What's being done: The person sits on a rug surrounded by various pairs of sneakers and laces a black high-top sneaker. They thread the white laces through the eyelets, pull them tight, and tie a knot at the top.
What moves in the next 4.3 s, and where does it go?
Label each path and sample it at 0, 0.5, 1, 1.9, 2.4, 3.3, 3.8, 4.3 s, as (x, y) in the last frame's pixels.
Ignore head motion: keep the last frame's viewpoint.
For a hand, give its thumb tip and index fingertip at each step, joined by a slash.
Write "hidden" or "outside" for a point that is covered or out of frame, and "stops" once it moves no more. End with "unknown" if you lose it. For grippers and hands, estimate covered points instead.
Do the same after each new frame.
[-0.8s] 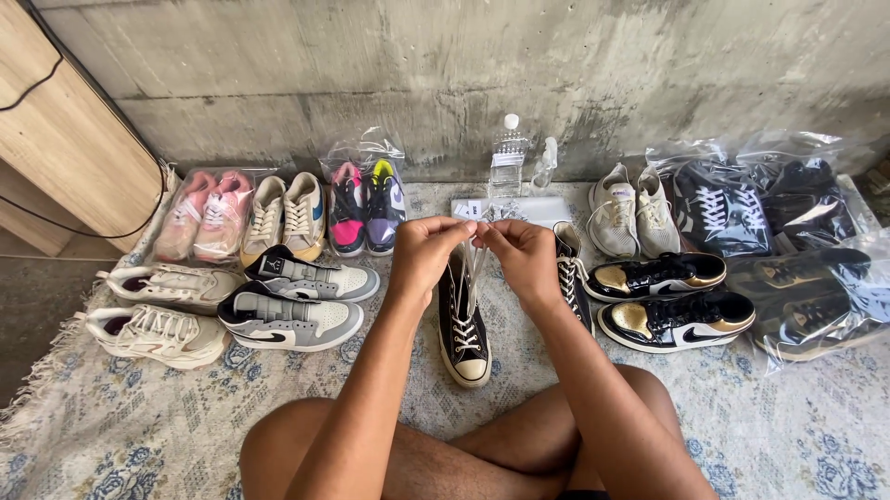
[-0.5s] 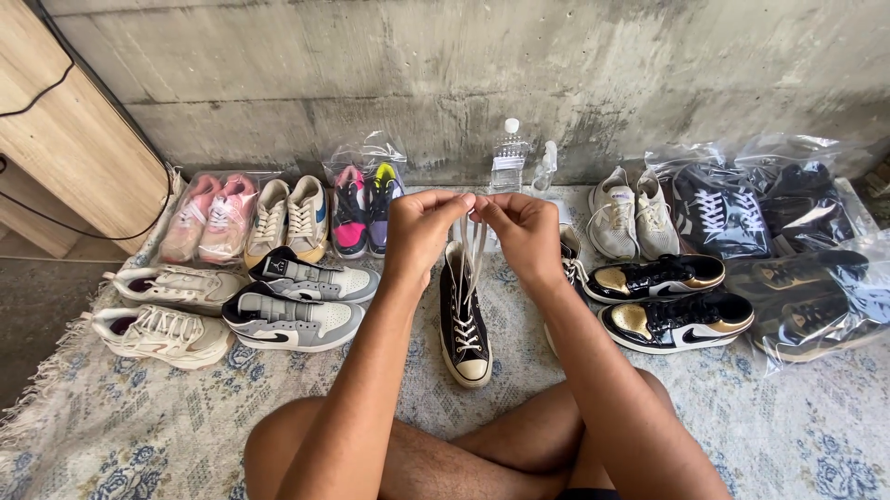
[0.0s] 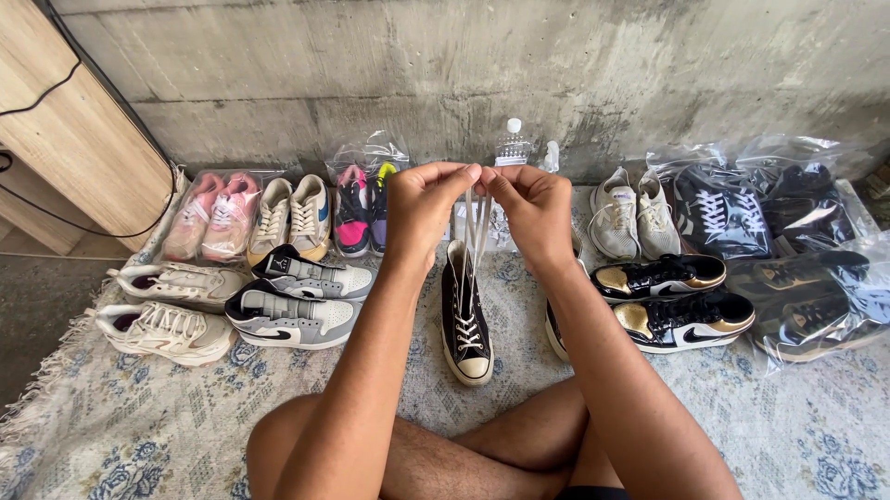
white shoelace: (474, 233) (475, 221) (473, 219) (474, 213) (466, 215) (464, 211) (457, 195) (551, 219)
left hand: (477, 167)/(477, 169) (482, 144)/(483, 142) (478, 156)/(475, 152) (488, 151)/(486, 150) (467, 132)/(465, 137) (459, 138)/(463, 135) (447, 159)/(457, 166) (441, 346)/(437, 338)
right hand: (482, 172)/(479, 180) (483, 146)/(481, 151) (479, 147)/(478, 152) (484, 140)/(477, 139) (473, 183)/(467, 182) (464, 200)/(454, 193) (492, 194)/(484, 193) (596, 165)/(584, 163)

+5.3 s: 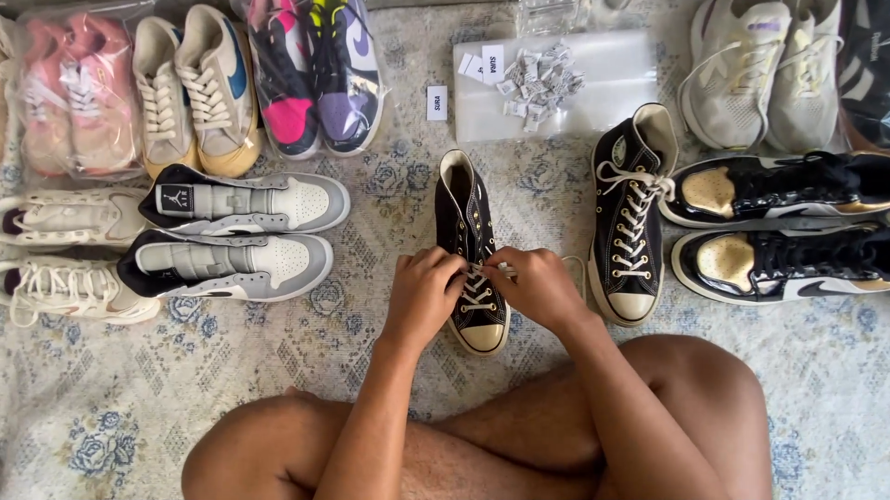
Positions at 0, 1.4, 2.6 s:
left hand: (461, 276)/(464, 272) (472, 298)/(465, 297) (469, 298)/(472, 292)
right hand: (492, 273)/(491, 268) (504, 271)/(501, 269) (490, 290)/(477, 281)

